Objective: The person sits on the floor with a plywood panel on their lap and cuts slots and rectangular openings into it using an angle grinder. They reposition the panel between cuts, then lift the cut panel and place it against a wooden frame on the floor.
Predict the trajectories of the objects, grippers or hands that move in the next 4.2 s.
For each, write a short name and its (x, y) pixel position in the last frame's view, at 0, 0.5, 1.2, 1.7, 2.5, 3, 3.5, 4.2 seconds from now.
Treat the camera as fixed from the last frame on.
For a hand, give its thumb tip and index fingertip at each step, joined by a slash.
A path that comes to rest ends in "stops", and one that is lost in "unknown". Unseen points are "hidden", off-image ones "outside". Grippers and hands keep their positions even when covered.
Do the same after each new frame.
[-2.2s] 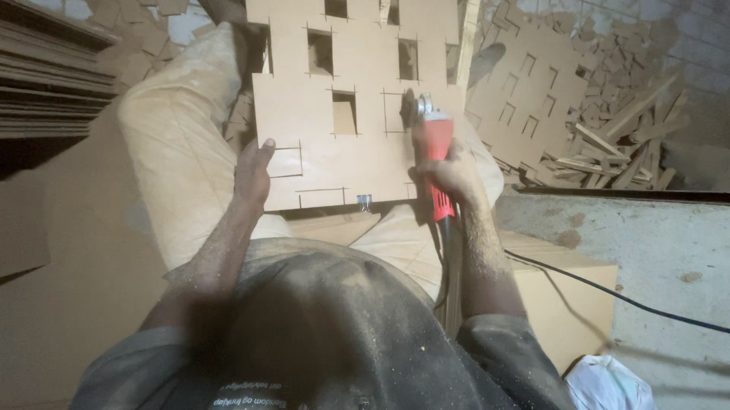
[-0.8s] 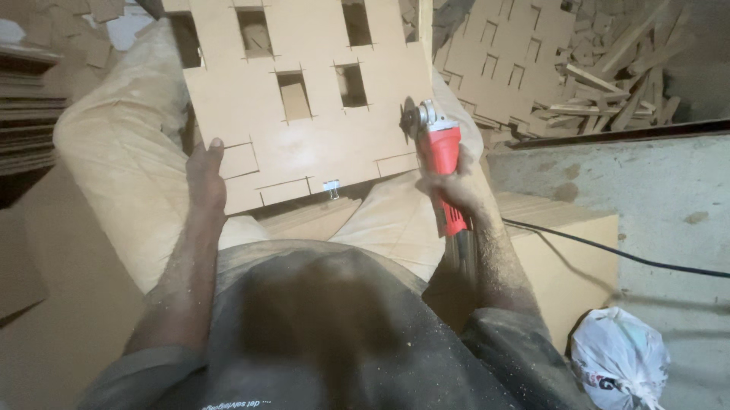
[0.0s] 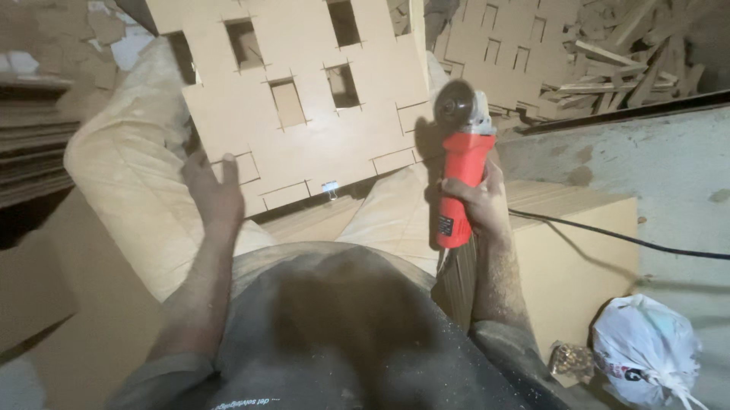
red angle grinder: (462, 165) (420, 146) (451, 238) (534, 308) (564, 281) (574, 281) stops
plywood panel with rectangular openings: (297, 59) (295, 36) (295, 36) (295, 36) (295, 36) (295, 36) (300, 45) (306, 63)
left hand: (234, 155)/(207, 143) (382, 233)/(389, 200) (322, 227)/(321, 219) (322, 221)/(318, 220) (355, 215)/(349, 211) (420, 126)/(434, 118) (389, 154)/(383, 152) (274, 195)/(271, 174)
right hand: (445, 183)/(452, 155) (398, 165)/(402, 131) (427, 248)/(421, 204) (498, 310)/(514, 280) (539, 280)/(540, 288) (540, 296)/(558, 305) (393, 172)/(375, 180) (435, 130)/(427, 129)

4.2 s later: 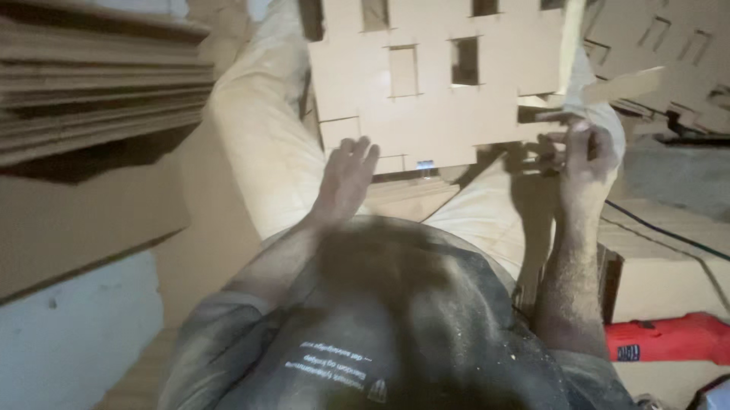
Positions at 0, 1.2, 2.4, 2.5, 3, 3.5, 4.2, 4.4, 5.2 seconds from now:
plywood panel with rectangular openings: (431, 28) (431, 2) outside outside outside outside (405, 66) (415, 52) (424, 78)
metal binder clip: hidden hidden hidden hidden hidden outside outside outside (83, 64)
left hand: (370, 165)/(372, 143) (351, 139)/(335, 121) (354, 107)/(354, 111) (359, 117)/(356, 119) (390, 109)/(389, 109) (278, 82)/(271, 74) outside outside (122, 51)/(132, 43)
right hand: (572, 125)/(560, 122) (372, 128)/(404, 71) (385, 94)/(439, 111) (382, 84)/(437, 110) (402, 5)/outside (455, 18)/outside (424, 171)/(373, 88) (424, 159)/(383, 75) (403, 162)/(382, 67)

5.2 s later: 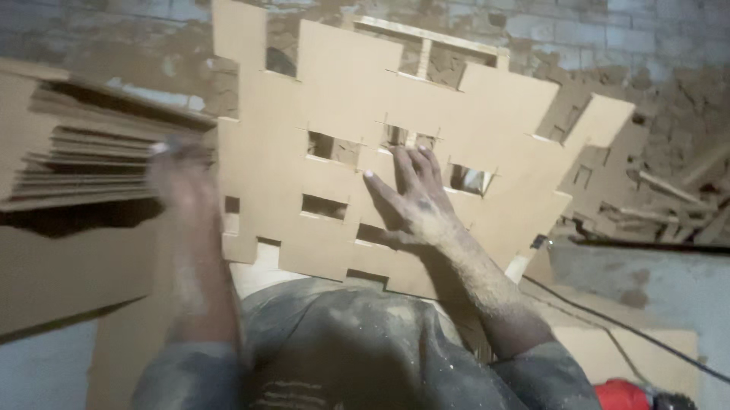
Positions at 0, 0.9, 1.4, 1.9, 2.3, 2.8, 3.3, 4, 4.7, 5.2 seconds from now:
plywood panel with rectangular openings: (394, 182) (378, 185) (382, 184) (389, 184) (387, 183) (384, 183) (379, 182) (372, 184) (365, 189) (364, 186)
metal binder clip: (541, 241) (541, 241) (518, 209) (536, 227) (482, 212) (359, 265) (353, 280) (346, 300) (323, 325) (326, 319)
left hand: (185, 142)/(192, 138) (360, 220)/(366, 150) (362, 216)/(372, 146) (365, 217)/(374, 151) (440, 224)/(434, 209) (348, 251)/(357, 262) (342, 263)/(348, 263) (351, 306)/(345, 307) (335, 314)/(331, 314) (337, 312)/(333, 312)
right hand: (376, 238)/(367, 173) (373, 222)/(372, 138) (504, 203)/(496, 211) (516, 210)/(509, 219) (464, 222)/(460, 224) (400, 215)/(404, 158) (392, 223)/(396, 159) (385, 226)/(392, 159) (380, 234)/(384, 166) (381, 232)/(384, 165)

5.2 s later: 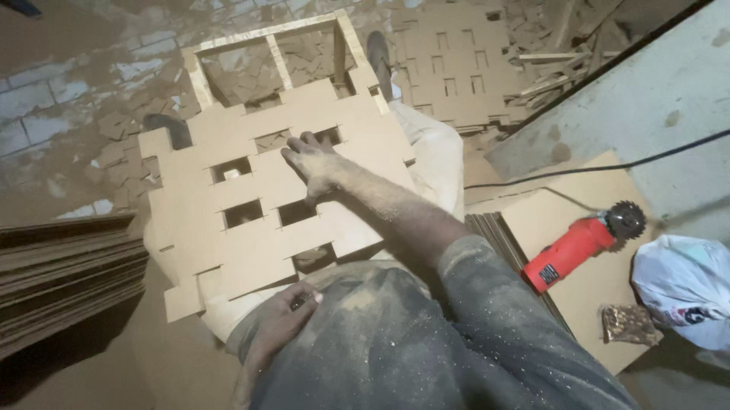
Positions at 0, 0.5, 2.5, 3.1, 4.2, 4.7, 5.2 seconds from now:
plywood panel with rectangular openings: (283, 179) (274, 175) (450, 66) stops
left hand: (318, 299)/(316, 302) (313, 295)/(314, 296) (319, 235)/(318, 236) (211, 209)/(212, 212) outside outside outside
right hand: (314, 206)/(283, 147) (303, 187)/(258, 149) (432, 46)/(444, 42) (416, 158)/(442, 132) (405, 163)/(428, 138) unknown

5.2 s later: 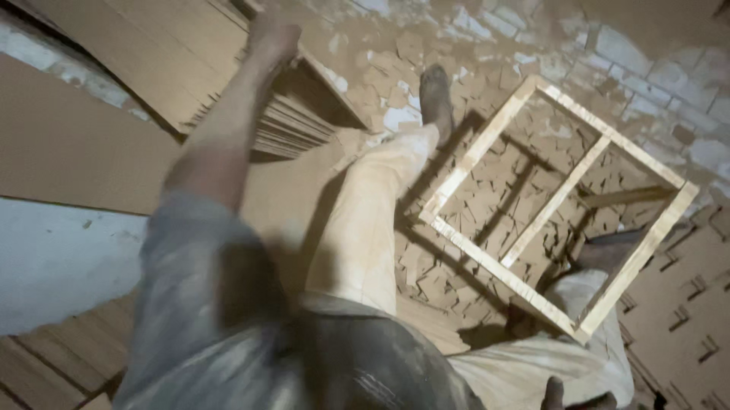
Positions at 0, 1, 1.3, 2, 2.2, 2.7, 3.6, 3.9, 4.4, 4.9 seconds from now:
plywood panel with edge slits: (306, 74) (354, 119) (361, 110) (442, 82) (488, 138) (568, 228) (578, 216) (587, 203) (583, 215) (541, 230)
left hand: (301, 14)/(304, 17) (352, 122)/(333, 112) (370, 92)/(370, 76) (410, 126)/(385, 91) (391, 121)/(363, 96) (416, 134)/(393, 128) (455, 154)/(431, 94) (461, 145)/(449, 105) (478, 164)/(475, 119) (477, 175)/(467, 147)
right hand: (550, 373)/(603, 391) (548, 389)/(608, 405) (550, 392)/outside (588, 225)/(623, 208) (680, 284)/(717, 292) outside (689, 350)/outside (693, 342)/outside (702, 344)/outside (648, 308)/(673, 301)

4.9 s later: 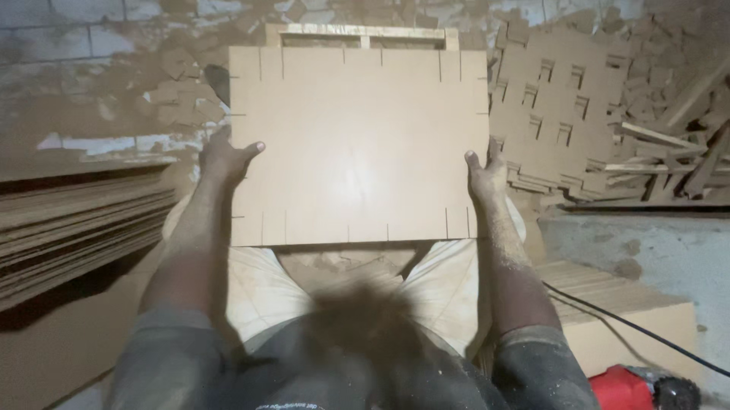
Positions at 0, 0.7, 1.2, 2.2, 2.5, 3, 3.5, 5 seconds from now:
plywood panel with edge slits: (358, 146) (368, 147) (371, 152) (368, 194) (372, 191) (372, 191) (367, 155) (354, 147)
metal binder clip: hidden hidden hidden (347, 287) (378, 282) (430, 254) (498, 151) (482, 154)
metal binder clip: hidden hidden hidden hidden hidden hidden (341, 253) (293, 195)
left hand: (268, 142)/(246, 125) (264, 249)/(240, 224) (274, 247)/(241, 215) (360, 287)/(356, 278) (366, 293)/(373, 249) (394, 273)/(402, 263) (424, 225)/(426, 225) (286, 192)/(281, 183)
right hand: (467, 144)/(480, 125) (475, 240)/(486, 214) (468, 247)/(492, 214) (477, 245)/(474, 237) (393, 282)/(392, 271) (444, 246)/(433, 247) (502, 143)/(502, 148) (402, 210)/(407, 199)

